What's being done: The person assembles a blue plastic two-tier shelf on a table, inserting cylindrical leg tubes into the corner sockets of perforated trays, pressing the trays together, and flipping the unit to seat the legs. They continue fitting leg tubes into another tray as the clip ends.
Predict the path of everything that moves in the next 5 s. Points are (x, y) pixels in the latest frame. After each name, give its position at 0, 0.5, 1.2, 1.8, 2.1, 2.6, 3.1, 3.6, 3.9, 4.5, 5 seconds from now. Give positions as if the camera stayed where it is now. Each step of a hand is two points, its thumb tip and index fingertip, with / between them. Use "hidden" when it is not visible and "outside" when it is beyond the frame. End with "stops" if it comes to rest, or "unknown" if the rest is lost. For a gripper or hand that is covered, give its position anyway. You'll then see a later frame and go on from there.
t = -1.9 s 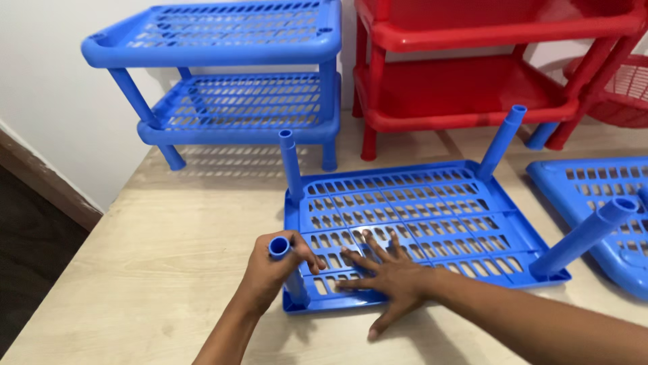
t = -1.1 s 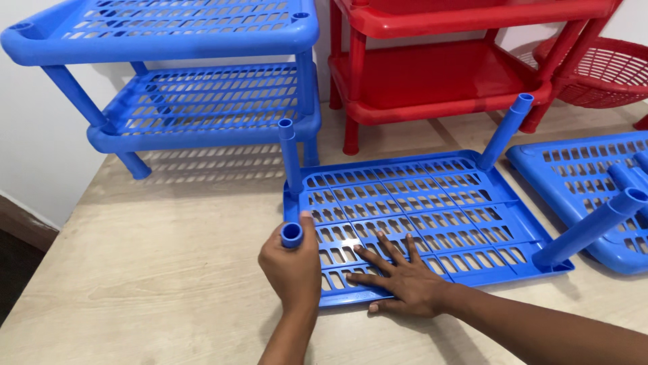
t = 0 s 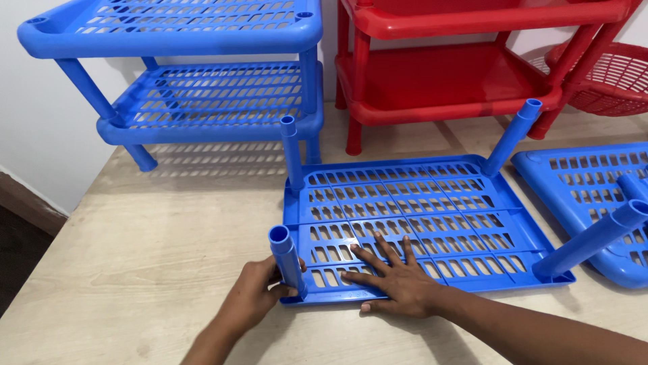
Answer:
blue leg tube: (288, 262) (287, 261) (287, 261) (286, 259) (288, 261) (287, 234) (319, 227) (427, 162) outside (626, 226) (642, 221)
left hand: (292, 292)/(300, 267) (311, 287)/(294, 246) (312, 291)/(281, 260) (309, 280)/(285, 274) (302, 302)/(303, 255) (316, 264)/(292, 252) (330, 260)/(318, 256) (366, 249)/(361, 234) (398, 239)/(398, 224) (448, 232)/(449, 224) (497, 230)/(496, 224)
right hand: (360, 312)/(346, 276) (362, 313)/(347, 277) (361, 313)/(346, 277) (361, 314)/(346, 279) (360, 312)/(346, 277) (359, 313)/(344, 277) (358, 232)/(344, 238) (435, 166)/(426, 169) outside (616, 230)/(645, 225) (563, 268)/(542, 244)

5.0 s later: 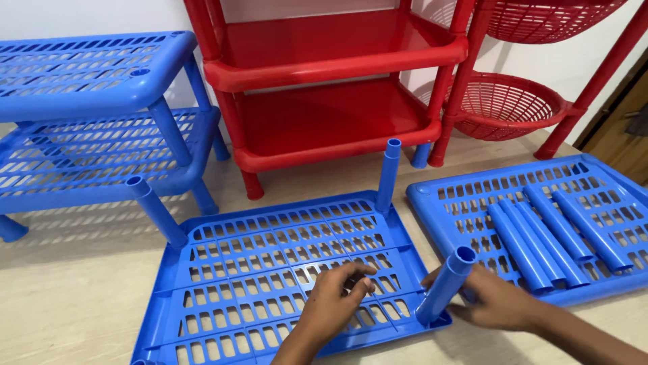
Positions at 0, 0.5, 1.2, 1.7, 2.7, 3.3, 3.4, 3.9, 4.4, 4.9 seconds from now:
blue perforated tray: (292, 282) (255, 285) (253, 291) (266, 293) (277, 294) (278, 294) (278, 293) (276, 290) (275, 297) (270, 304)
blue leg tube: (446, 286) (402, 330) (405, 341) (419, 342) (424, 348) (432, 349) (432, 346) (421, 346) (420, 347) (415, 344)
left hand: (369, 280)/(374, 271) (419, 356)/(418, 312) (431, 327)/(421, 325) (432, 321)/(419, 321) (410, 304)/(397, 309) (414, 348)/(386, 326) (414, 342)/(379, 320) outside/(390, 338) (409, 360)/(383, 333) (403, 356)/(381, 343)
right hand: (448, 308)/(428, 283) outside/(374, 314) outside/(354, 315) outside/(358, 311) outside/(359, 305) outside/(371, 315) outside/(369, 314) outside/(374, 322) outside/(365, 316) outside/(358, 312)

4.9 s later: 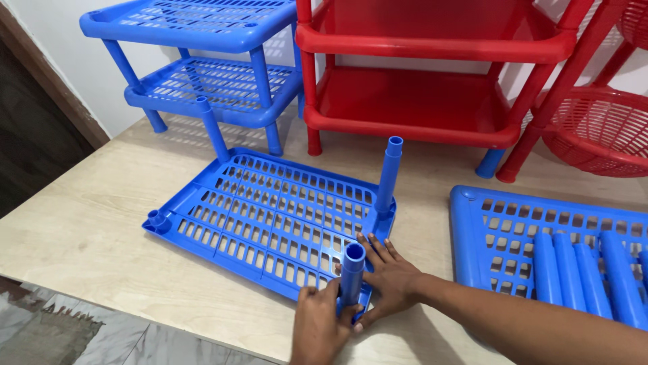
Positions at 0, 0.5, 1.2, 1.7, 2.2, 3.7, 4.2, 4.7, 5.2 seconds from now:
blue leg tube: (351, 277) (349, 275) (347, 276) (346, 271) (347, 271) (342, 276) (321, 235) (376, 217) (517, 249)
left hand: (359, 306)/(346, 287) (349, 316)/(355, 291) (349, 310)/(350, 273) (362, 286)/(333, 277) (348, 301)/(345, 274) (347, 321)/(356, 275) (359, 259)/(331, 250) (389, 249)/(366, 243) (436, 280)/(416, 249)
right hand: (363, 333)/(345, 265) (360, 330)/(349, 266) (358, 331)/(345, 270) (359, 330)/(343, 268) (356, 329)/(347, 269) (355, 332)/(348, 268) (353, 329)/(348, 265) (408, 213)/(388, 217) (522, 235)/(522, 244)

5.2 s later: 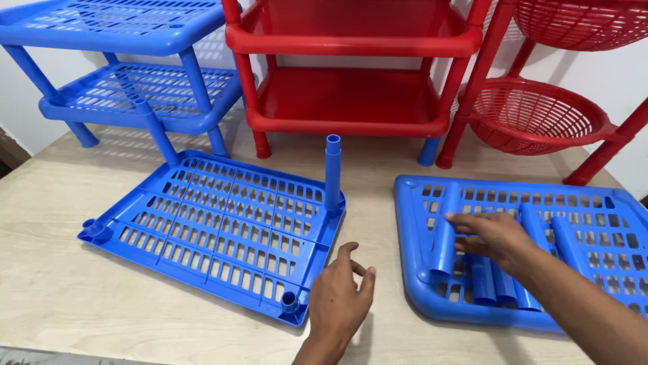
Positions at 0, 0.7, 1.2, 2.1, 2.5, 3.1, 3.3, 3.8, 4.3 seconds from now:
blue leg tube: (446, 231) (447, 250) stops
blue leg tube: (333, 173) (333, 173) (326, 175) (325, 176) (333, 179) (328, 181) (332, 179) (341, 182) (387, 151)
left hand: (373, 270)/(355, 243) (334, 249)/(329, 232) (291, 223)/(282, 206) (270, 257)/(276, 192) (273, 258)/(278, 191) stops
right hand: (450, 217)/(453, 225) (446, 210)/(454, 230) (320, 176)/(345, 156) (314, 154)/(325, 174) (320, 178)/(335, 186) (314, 186)/(330, 180) (310, 183)/(333, 197) (334, 203)/(325, 191) (387, 154)/(390, 167)

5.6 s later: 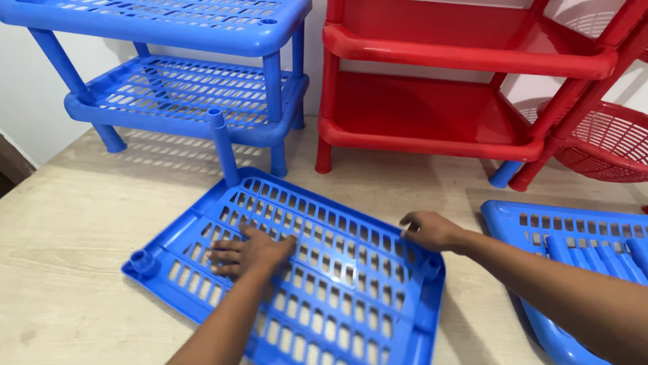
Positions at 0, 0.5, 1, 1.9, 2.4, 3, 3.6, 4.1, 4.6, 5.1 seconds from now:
blue perforated tray: (299, 279) (198, 300) (220, 311) (271, 274) (281, 269) (280, 269) (276, 269) (272, 270) (270, 268) (269, 265)
blue leg tube: (225, 148) (225, 148) (376, 196) (448, 227) (449, 228) (453, 232) (449, 232) (527, 192) (566, 282) (575, 283)
left hand: (296, 238)/(236, 225) (282, 231)/(218, 212) (351, 304)/(311, 237) (382, 324)/(368, 239) (384, 325)/(371, 240) (385, 325)/(370, 241) (384, 323)/(369, 239) stops
right hand: (404, 234)/(403, 223) outside (363, 198)/(382, 189) (428, 246)/(426, 241) (420, 251)/(434, 220) (441, 254)/(439, 233) (422, 249)/(434, 237) (509, 204)/(525, 203) (555, 284)/(586, 275) (485, 260)/(494, 270)

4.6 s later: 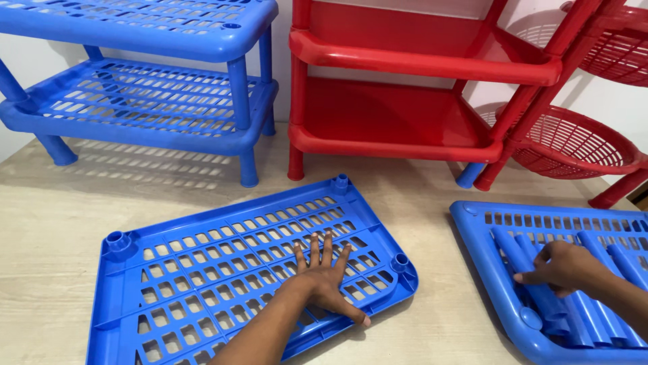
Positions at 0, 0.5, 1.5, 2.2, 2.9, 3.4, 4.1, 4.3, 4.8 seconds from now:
blue perforated tray: (245, 282) (244, 279) (265, 291) hidden outside outside outside outside outside
left hand: (361, 329)/(345, 246) (358, 328)/(344, 245) (367, 300)/(379, 255) unknown
right hand: (518, 279)/(544, 268) (454, 260)/(464, 269) (452, 249)/(420, 273) (574, 267)/(538, 279) outside outside outside outside outside

